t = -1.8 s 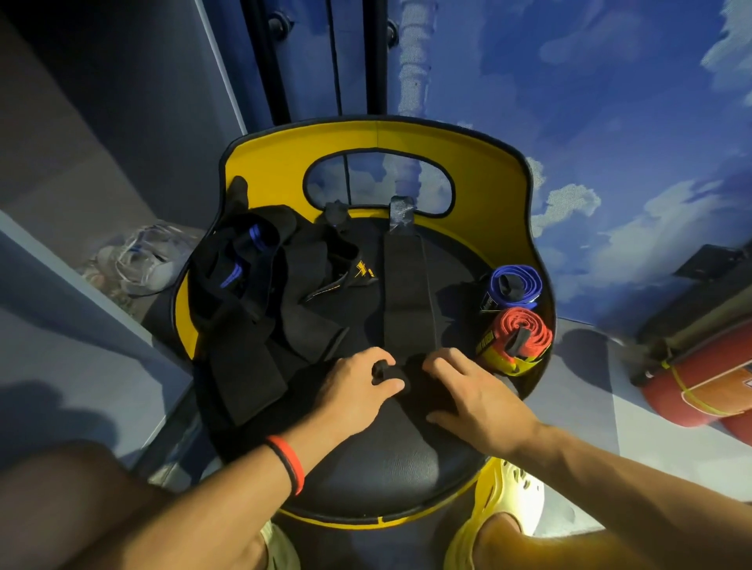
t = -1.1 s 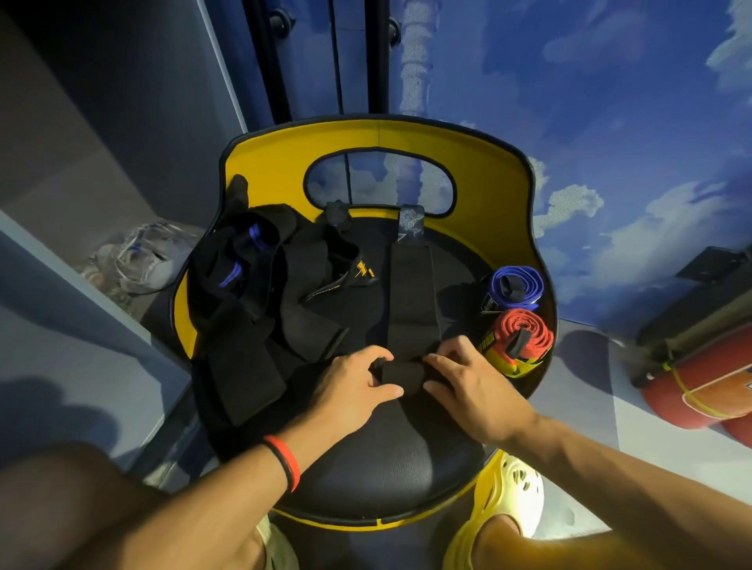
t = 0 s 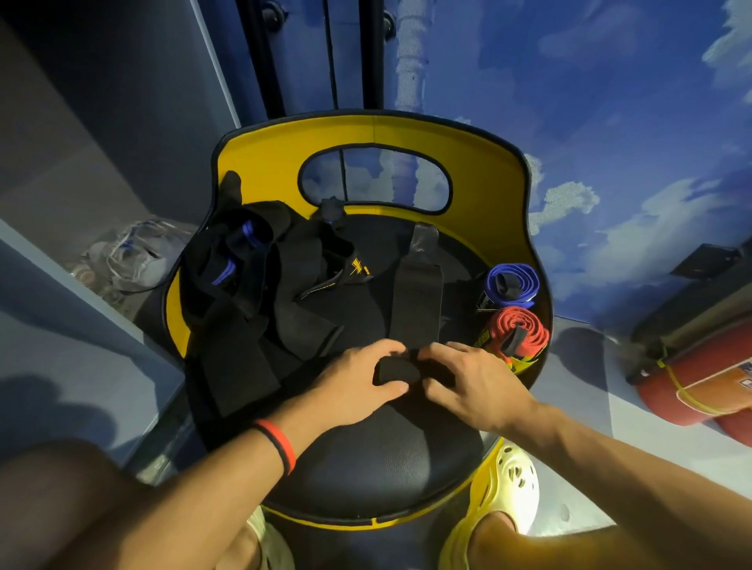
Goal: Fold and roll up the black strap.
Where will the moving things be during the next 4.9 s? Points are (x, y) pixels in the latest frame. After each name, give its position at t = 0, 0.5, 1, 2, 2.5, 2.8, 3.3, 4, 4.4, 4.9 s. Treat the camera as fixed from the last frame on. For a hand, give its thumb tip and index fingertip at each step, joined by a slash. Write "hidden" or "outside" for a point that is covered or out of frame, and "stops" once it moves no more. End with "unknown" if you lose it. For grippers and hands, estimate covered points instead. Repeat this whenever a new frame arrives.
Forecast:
black strap with white label: (415, 323) (409, 325) (409, 326) (397, 329) (408, 285) (422, 262) (427, 179) (439, 107) (451, 16) (438, 43)
left hand: (404, 384)/(405, 349) (410, 370)/(403, 347) (403, 369)/(390, 338) (386, 318)/(376, 321) (383, 272)/(379, 255) (395, 276)/(396, 239) (401, 201)/(398, 157) (402, 143)/(399, 148) (383, 46)/(380, 98) outside/(384, 53)
right hand: (421, 381)/(415, 357) (421, 406)/(416, 354) (415, 376)/(413, 335) (397, 361)/(395, 320) (431, 249)/(443, 244) (436, 225)/(439, 210) (443, 128)/(446, 131) (439, 96)/(436, 70) outside outside

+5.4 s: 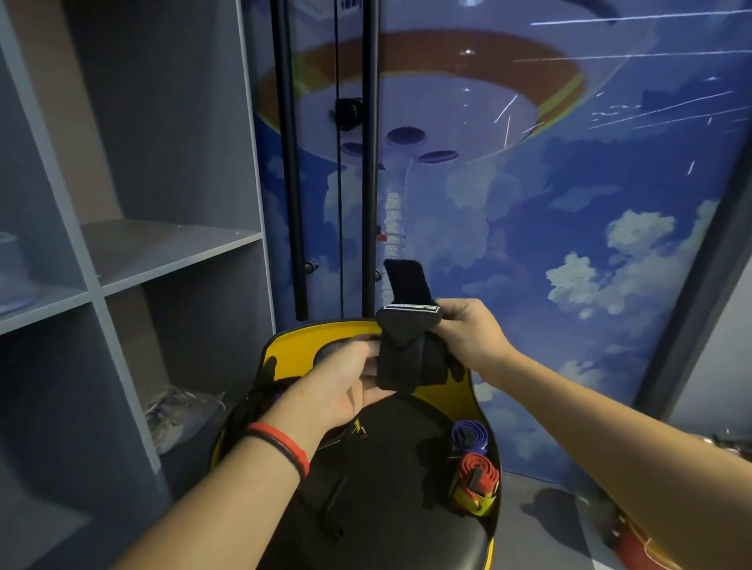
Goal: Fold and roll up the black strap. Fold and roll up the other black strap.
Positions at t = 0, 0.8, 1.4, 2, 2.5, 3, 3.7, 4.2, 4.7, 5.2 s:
black strap with white label: (410, 343) (398, 366) (404, 369) (410, 365) (408, 359) (392, 357) (420, 394) (437, 405) stops
left hand: (388, 351)/(394, 343) (385, 347)/(392, 349) (389, 393)/(399, 341) (388, 363)/(389, 331) (402, 377)/(396, 334) (392, 374)/(382, 335) (389, 418)/(390, 419) (397, 423)/(397, 427) (393, 422)/(392, 426) (313, 397)/(319, 398)
right hand: (415, 319)/(409, 322) (414, 394)/(397, 326) (423, 356)/(407, 336) (412, 398)/(399, 330) (422, 384)/(401, 322) (401, 377)/(401, 330) (430, 409)/(420, 372) (441, 420)/(445, 400) (432, 412)/(441, 396) (376, 455)/(362, 419)

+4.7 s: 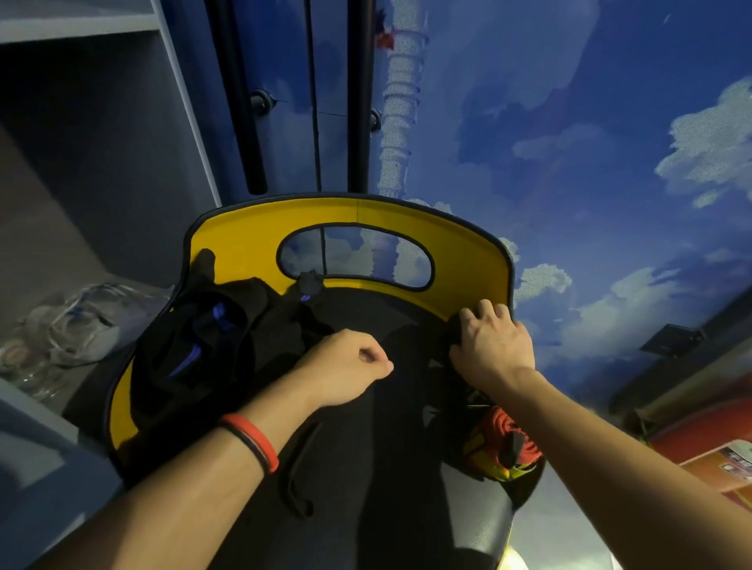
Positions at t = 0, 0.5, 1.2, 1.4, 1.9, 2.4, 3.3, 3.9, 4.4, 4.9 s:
black strap with yellow label: (319, 375) (319, 375) (308, 372) (334, 362) (357, 349) (378, 402) (376, 413) (385, 468) (364, 456) (365, 447)
left hand: (391, 362)/(389, 368) (263, 320)/(273, 322) (287, 370)/(299, 352) (288, 382)/(300, 354) (265, 380)/(264, 328) (256, 362)/(240, 318) (282, 401)/(310, 348) (255, 343)/(249, 296) (282, 384)/(302, 339) (331, 405)/(343, 382)
right hand: (449, 341)/(462, 316) (364, 403)/(344, 349) (348, 376)/(333, 332) (383, 350)/(372, 330) (422, 352)/(402, 340) (409, 444)/(424, 422) (374, 418)/(369, 389) (410, 482)/(416, 460) (358, 475)/(329, 414) (348, 385)/(368, 362)

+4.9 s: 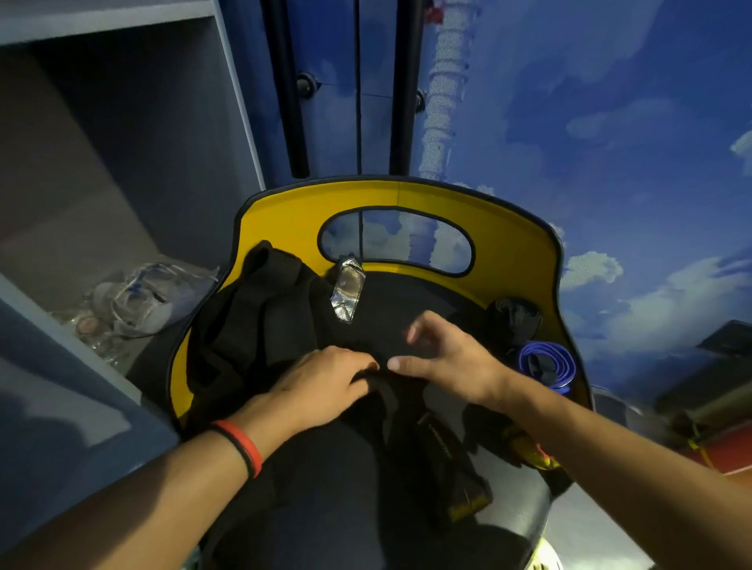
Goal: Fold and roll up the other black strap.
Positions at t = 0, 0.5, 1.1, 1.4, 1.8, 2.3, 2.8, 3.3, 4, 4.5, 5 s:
black strap with yellow label: (405, 423) (397, 413) (431, 381) (427, 411) (415, 417) (417, 419) stops
black strap with yellow label: (294, 335) (294, 335) (294, 335) (294, 335) (294, 335) (294, 335) (294, 335) (310, 368) (358, 343) (395, 312) (385, 323)
left hand: (371, 382)/(383, 361) (335, 347)/(372, 319) (347, 370)/(391, 347) (400, 459)/(386, 463) (385, 473)/(373, 429) (392, 413)/(392, 372) (395, 431)/(412, 395) (330, 341)/(363, 328) (367, 310)/(363, 282) (363, 357)/(349, 341) (315, 342)/(344, 323)
right hand: (390, 363)/(409, 343) (444, 426)/(437, 413) (449, 318)/(448, 315) (458, 297)/(448, 289) (428, 364)/(426, 348) (424, 379)/(420, 349) (432, 424)/(421, 397) (418, 373)/(416, 353) (399, 316)/(400, 311) (434, 291)/(432, 280) (469, 291)/(465, 287)

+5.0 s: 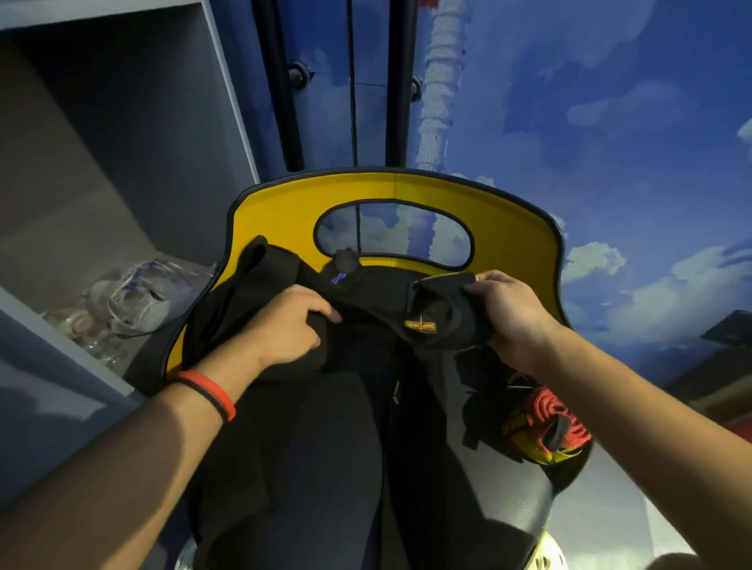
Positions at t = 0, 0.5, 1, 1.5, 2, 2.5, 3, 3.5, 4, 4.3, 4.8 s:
black strap with yellow label: (417, 423) (417, 423) (417, 423) (372, 393) (383, 392) (394, 393) (382, 371) (398, 384) (436, 383) (418, 377) (418, 372)
black strap with yellow label: (376, 320) (438, 436) (423, 419) (424, 417) (423, 399) (419, 390) (395, 377) (411, 385) (428, 382) (412, 375) (424, 371)
left hand: (312, 339)/(341, 319) (386, 455)/(431, 405) (377, 414)/(373, 426) (368, 313)/(364, 307) (372, 308)/(371, 282) (387, 320)/(381, 279) (350, 288)/(345, 256) (378, 288)/(371, 252) (375, 267)/(384, 258) (378, 269)/(373, 253) (374, 270)/(376, 258)
right hand: (468, 285)/(464, 280) (435, 319)/(444, 308) (411, 352)/(422, 352) (406, 365)/(397, 355) (420, 294)/(402, 297) (405, 295)/(404, 277) (361, 374)/(414, 300) (379, 306)/(392, 260) (420, 269)/(420, 261) (429, 262)/(416, 250) (427, 254)/(429, 265)

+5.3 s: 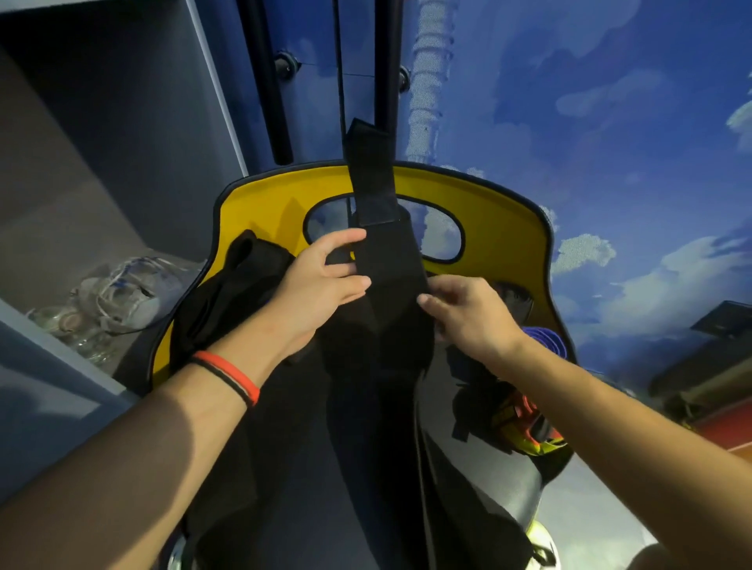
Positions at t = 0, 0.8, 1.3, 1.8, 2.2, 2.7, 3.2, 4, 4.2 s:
black strap with yellow label: (399, 353) (391, 375) (409, 382) (394, 389) (399, 401) (392, 410) (389, 417) (388, 418) (388, 408)
black strap with yellow label: (402, 353) (393, 375) (412, 382) (396, 389) (401, 401) (394, 410) (390, 417) (389, 418) (390, 408)
left hand: (366, 285)/(366, 233) (346, 292)/(345, 239) (361, 311)/(375, 278) (375, 335)/(388, 338) (359, 348)/(390, 347) (383, 388)/(398, 362) (380, 397)/(399, 362) (430, 450)/(392, 399) (428, 431)/(398, 390)
right hand: (421, 294)/(409, 293) (398, 362)/(398, 349) (423, 355)/(414, 347) (404, 354)/(396, 348) (427, 391)/(385, 361) (421, 445)/(396, 431) (437, 551)/(404, 497) outside/(403, 562) outside/(407, 554)

